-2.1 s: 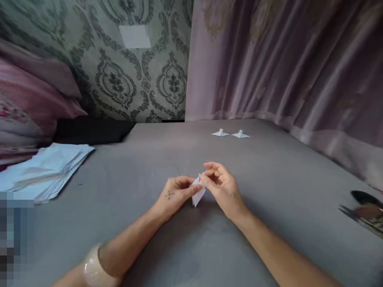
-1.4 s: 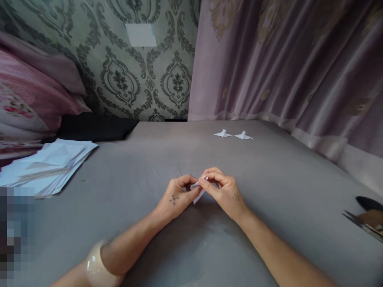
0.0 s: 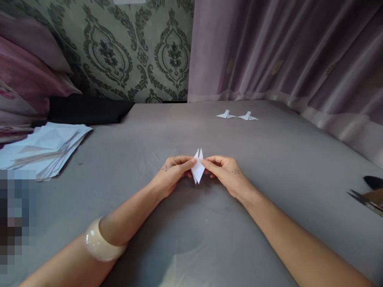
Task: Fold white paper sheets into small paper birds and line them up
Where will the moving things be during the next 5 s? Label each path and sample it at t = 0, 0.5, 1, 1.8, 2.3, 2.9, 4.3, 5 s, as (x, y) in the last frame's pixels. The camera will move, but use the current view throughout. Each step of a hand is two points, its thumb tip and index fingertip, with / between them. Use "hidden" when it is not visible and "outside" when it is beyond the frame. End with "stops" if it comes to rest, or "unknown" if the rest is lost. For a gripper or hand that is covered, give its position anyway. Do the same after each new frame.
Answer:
left hand: (200, 161)/(204, 163) (188, 171)/(199, 168) (192, 170)/(199, 171) (195, 166)/(195, 169) (194, 166)/(194, 169) (191, 169)/(201, 173) (194, 167)/(195, 167) (199, 172)/(201, 170)
right hand: (202, 160)/(201, 164) (205, 165)/(202, 167) (211, 172)/(204, 174) (207, 168)/(207, 173) (205, 168)/(207, 173) (212, 169)/(204, 168) (215, 168)/(208, 167) (215, 166)/(208, 160)

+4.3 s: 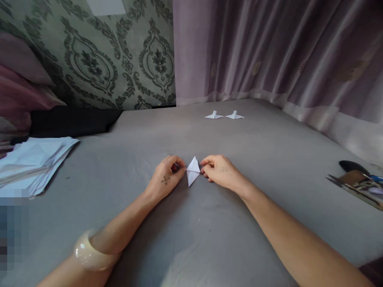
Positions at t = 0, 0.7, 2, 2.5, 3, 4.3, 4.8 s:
right hand: (206, 168)/(199, 167) (205, 166)/(198, 160) (198, 168)/(197, 162) (205, 170)/(196, 171) (201, 168)/(199, 173) (207, 170)/(200, 171) (211, 178)/(197, 184)

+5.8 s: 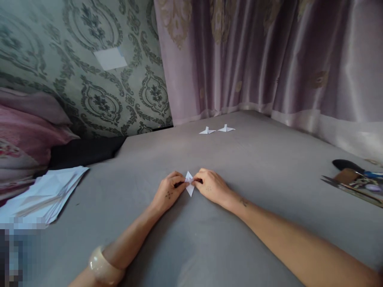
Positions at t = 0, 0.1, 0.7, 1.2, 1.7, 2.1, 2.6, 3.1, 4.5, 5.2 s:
left hand: (188, 182)/(190, 184) (189, 182)/(191, 185) (190, 186)/(189, 185) (177, 181)/(178, 173) (178, 188)/(186, 175) (191, 183)/(191, 182) (192, 180)/(193, 182) stops
right hand: (194, 182)/(191, 183) (194, 181)/(193, 184) (196, 183)/(194, 185) (205, 176)/(199, 173) (204, 178)/(196, 176) (203, 178)/(196, 175) (197, 180)/(193, 181) (190, 176)/(193, 182) (193, 179)/(195, 183) (195, 181)/(197, 184)

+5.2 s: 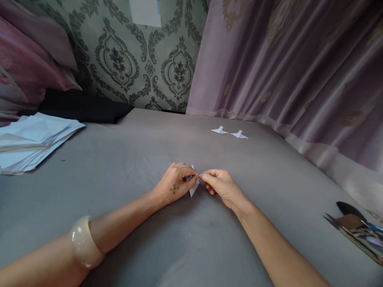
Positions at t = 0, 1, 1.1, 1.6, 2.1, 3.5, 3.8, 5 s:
white folded paper bird: (194, 183) (193, 175) (195, 177) (197, 178) (196, 179) (194, 182) stops
left hand: (197, 177)/(199, 180) (186, 175)/(187, 172) (189, 176)/(190, 177) (195, 174)/(196, 174) (196, 174)/(196, 173) (202, 177)/(203, 177) stops

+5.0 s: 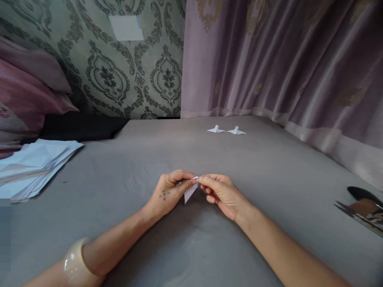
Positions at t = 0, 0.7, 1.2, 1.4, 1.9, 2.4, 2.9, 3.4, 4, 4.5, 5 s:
white folded paper bird: (191, 189) (191, 190) (191, 191) (191, 191) (190, 189) (190, 177) (190, 178) (193, 179) (190, 183) stops
left hand: (197, 181)/(198, 182) (198, 181)/(199, 183) (199, 183)/(201, 184) (199, 183)/(201, 185) (196, 180)/(196, 182) (190, 182)/(193, 168) (183, 184)/(187, 173) (185, 190)/(190, 173) (179, 183)/(181, 167) (189, 180)/(193, 181) (188, 180)/(192, 181)
right hand: (198, 179)/(202, 185) (198, 180)/(201, 184) (198, 181)/(201, 183) (198, 181)/(202, 183) (201, 180)/(207, 184) (204, 175)/(206, 179) (197, 188)/(193, 185) (199, 185)/(196, 187) (196, 181)/(193, 182) stops

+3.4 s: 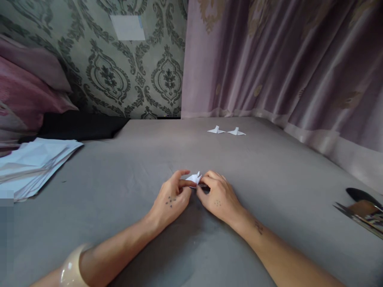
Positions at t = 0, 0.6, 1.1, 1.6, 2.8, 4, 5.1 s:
white folded paper bird: (194, 179) (191, 183) (190, 184) (189, 185) (192, 186) (195, 185) (187, 174)
left hand: (186, 190)/(191, 173) (180, 183)/(182, 168) (190, 180)/(194, 181) (189, 180)/(193, 181) (193, 181)/(199, 183) (193, 180)/(197, 184) (183, 180)/(184, 176)
right hand: (200, 186)/(197, 187) (197, 181)/(193, 183) (198, 184)/(194, 182) (196, 183)/(193, 185) (196, 180)/(198, 185) (197, 177)/(201, 182) (199, 181)/(195, 182)

